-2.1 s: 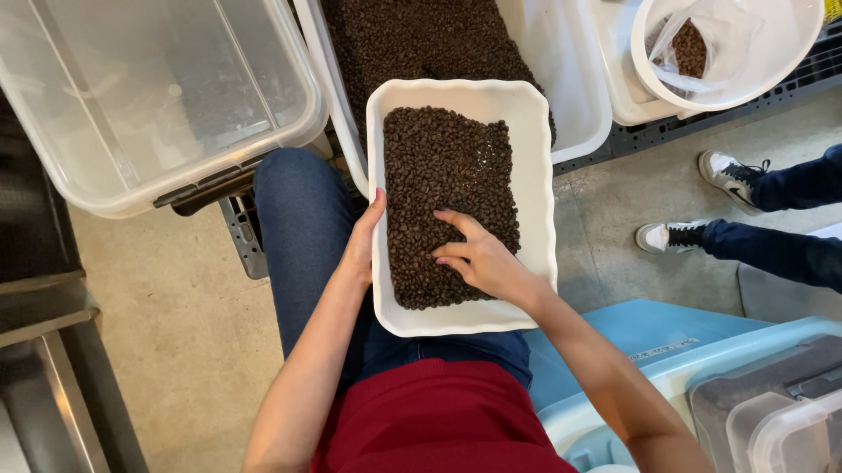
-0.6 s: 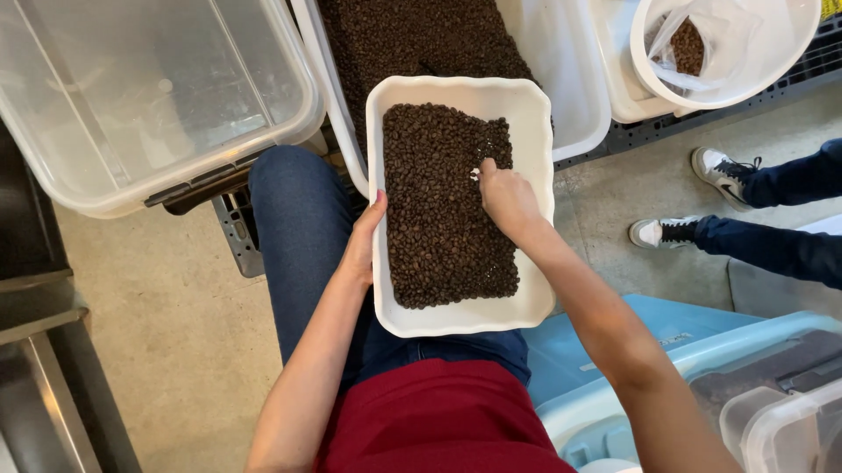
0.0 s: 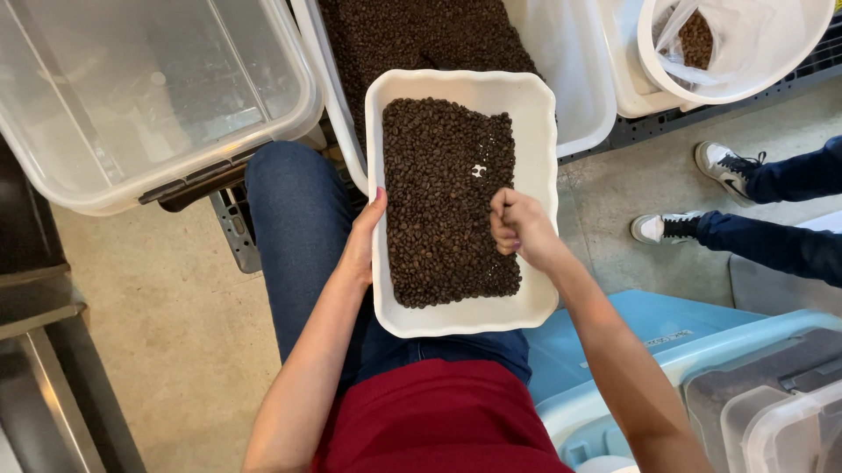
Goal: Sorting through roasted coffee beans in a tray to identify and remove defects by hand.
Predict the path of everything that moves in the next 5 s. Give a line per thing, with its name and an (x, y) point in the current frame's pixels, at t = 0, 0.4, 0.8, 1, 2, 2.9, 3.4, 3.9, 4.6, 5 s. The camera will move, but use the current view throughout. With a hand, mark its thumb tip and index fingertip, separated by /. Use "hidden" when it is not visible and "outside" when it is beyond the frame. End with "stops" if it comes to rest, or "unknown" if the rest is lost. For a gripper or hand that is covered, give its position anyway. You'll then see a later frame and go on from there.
white scalloped tray of coffee beans: (462, 204) (461, 202) (461, 201) (462, 201) (463, 201) (462, 200) (462, 198) (467, 206) (454, 185) (431, 141)
left hand: (390, 180)/(389, 182) (394, 174)/(391, 179) (393, 171)/(390, 177) (392, 172)/(389, 178) (388, 181)/(391, 184) (392, 177)/(392, 181) (393, 174)/(392, 175) (405, 174)/(398, 188) (401, 164)/(380, 162) (366, 138)/(351, 122)
right hand: (500, 217)/(498, 212) (465, 207)/(453, 200) (442, 201)/(433, 194) (440, 199)/(433, 195) (460, 249)/(454, 248) (446, 238)/(442, 237) (475, 213)/(464, 223) (727, 81)/(706, 58) (632, 60)/(602, 55) (548, 54)/(547, 46)

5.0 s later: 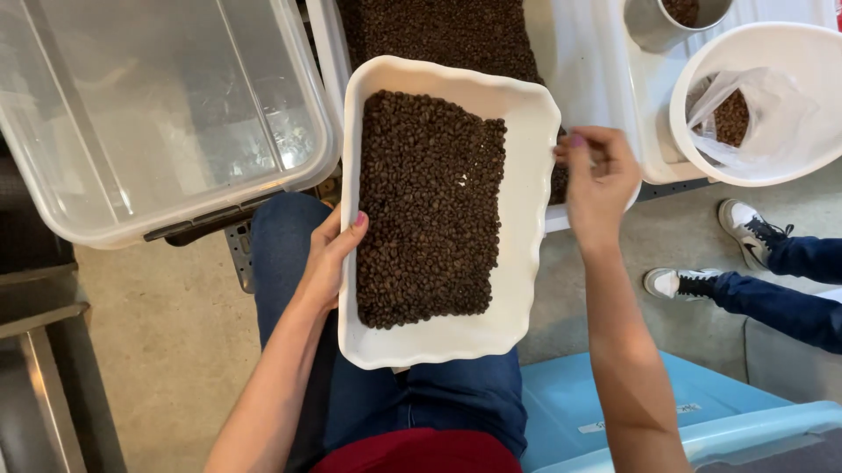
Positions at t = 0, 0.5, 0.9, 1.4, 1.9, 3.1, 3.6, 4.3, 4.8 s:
white scalloped tray of coffee beans: (443, 214) (450, 219) (448, 217) (452, 216) (453, 223) (459, 241) stops
left hand: (377, 211)/(364, 184) (386, 193)/(378, 184) (386, 190)/(383, 181) (389, 197)/(381, 184) (391, 203)/(384, 190) (400, 220)/(392, 205) stops
right hand: (574, 137)/(573, 129) (443, 127)/(453, 141) (416, 239)/(411, 242) (513, 174)/(499, 166) (479, 233)/(472, 234) (514, 157)/(500, 154) (490, 200)/(474, 205) (445, 250)/(436, 233) (405, 289)/(400, 278)

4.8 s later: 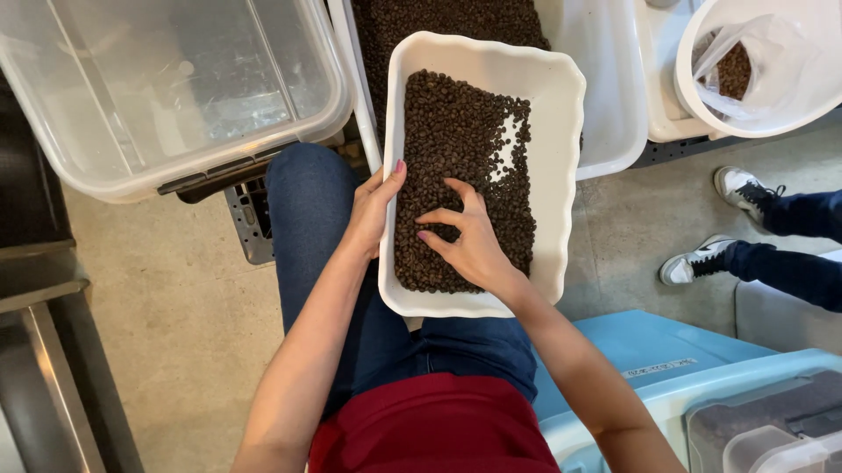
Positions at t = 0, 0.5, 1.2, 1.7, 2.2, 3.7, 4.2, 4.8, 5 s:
right hand: (423, 231)/(417, 221) (433, 225)/(434, 227) (442, 278)/(420, 270) (464, 243)/(454, 238) (411, 284)/(400, 279) (444, 258)/(443, 258) (464, 237)/(451, 242) (505, 215)/(488, 227) (483, 197)/(468, 191)

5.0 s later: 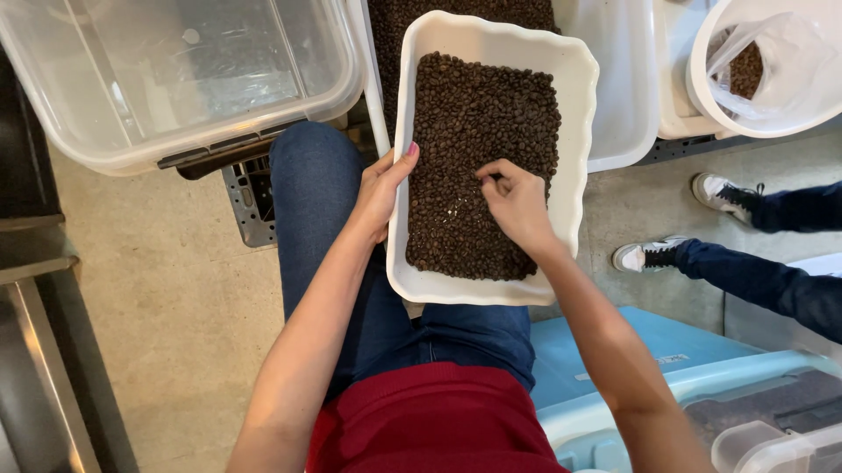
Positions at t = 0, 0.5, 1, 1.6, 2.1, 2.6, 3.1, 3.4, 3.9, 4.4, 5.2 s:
left hand: (432, 137)/(418, 135) (431, 135)/(420, 134) (432, 137)/(420, 134) (431, 137)/(419, 134) (434, 140)/(417, 138) (415, 155)/(422, 154) (419, 159)/(420, 157) (417, 160)/(415, 155) (422, 155)/(410, 145) (430, 149)/(422, 138) (435, 148)/(426, 134)
right hand: (491, 186)/(477, 180) (473, 181)/(467, 175) (475, 158)/(467, 152) (477, 154)/(471, 159) (508, 164)/(504, 169) (819, 51)/(800, 50) (604, 97)/(581, 73) (523, 94)/(516, 87) (470, 67)/(454, 52) (463, 144)/(448, 141) (461, 256)/(461, 193)

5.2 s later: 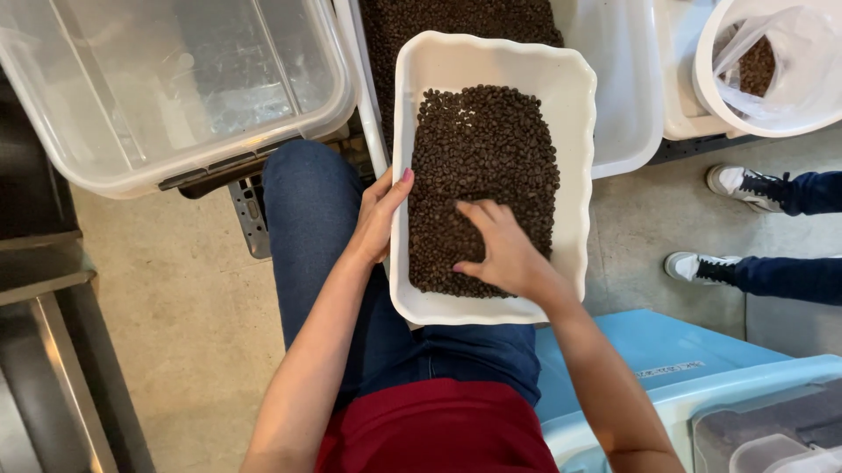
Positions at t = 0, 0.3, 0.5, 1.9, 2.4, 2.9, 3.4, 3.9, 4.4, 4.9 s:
right hand: (458, 269)/(457, 206) (448, 272)/(434, 231) (450, 269)/(431, 238) (479, 255)/(467, 246) (462, 256)/(459, 250) (466, 251)/(466, 246) (492, 242)/(479, 246) (470, 265)/(456, 260) (448, 267)/(440, 268) (459, 243)/(450, 264)

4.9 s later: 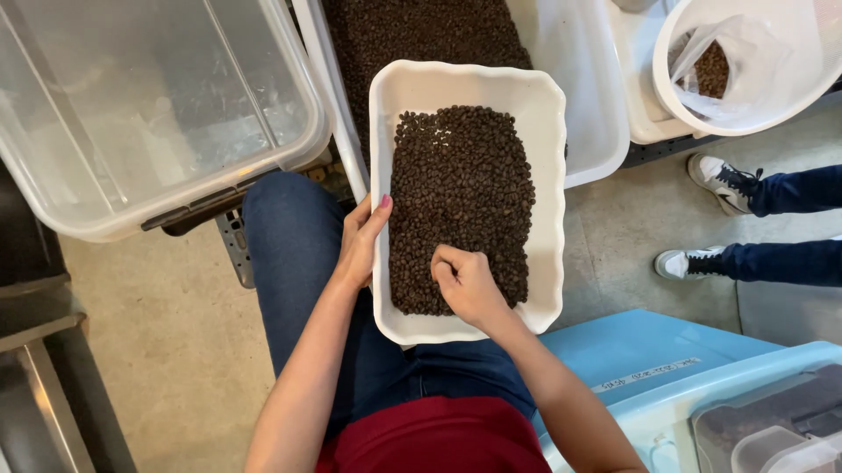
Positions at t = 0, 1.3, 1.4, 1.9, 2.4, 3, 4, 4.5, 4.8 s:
left hand: (400, 193)/(395, 176) (392, 210)/(384, 185) (390, 209)/(382, 184) (394, 199)/(390, 177) (393, 201)/(395, 182) (394, 198)/(392, 178) (388, 202)/(384, 186) (389, 202)/(387, 183) (386, 210)/(380, 193)
right hand: (441, 260)/(433, 282) (503, 107)/(492, 102) (483, 111)/(475, 113) (425, 190)/(434, 198) (426, 193)/(427, 203) (448, 145)/(428, 157) (469, 231)/(478, 242) (456, 215)/(461, 227) (474, 185)/(466, 183)

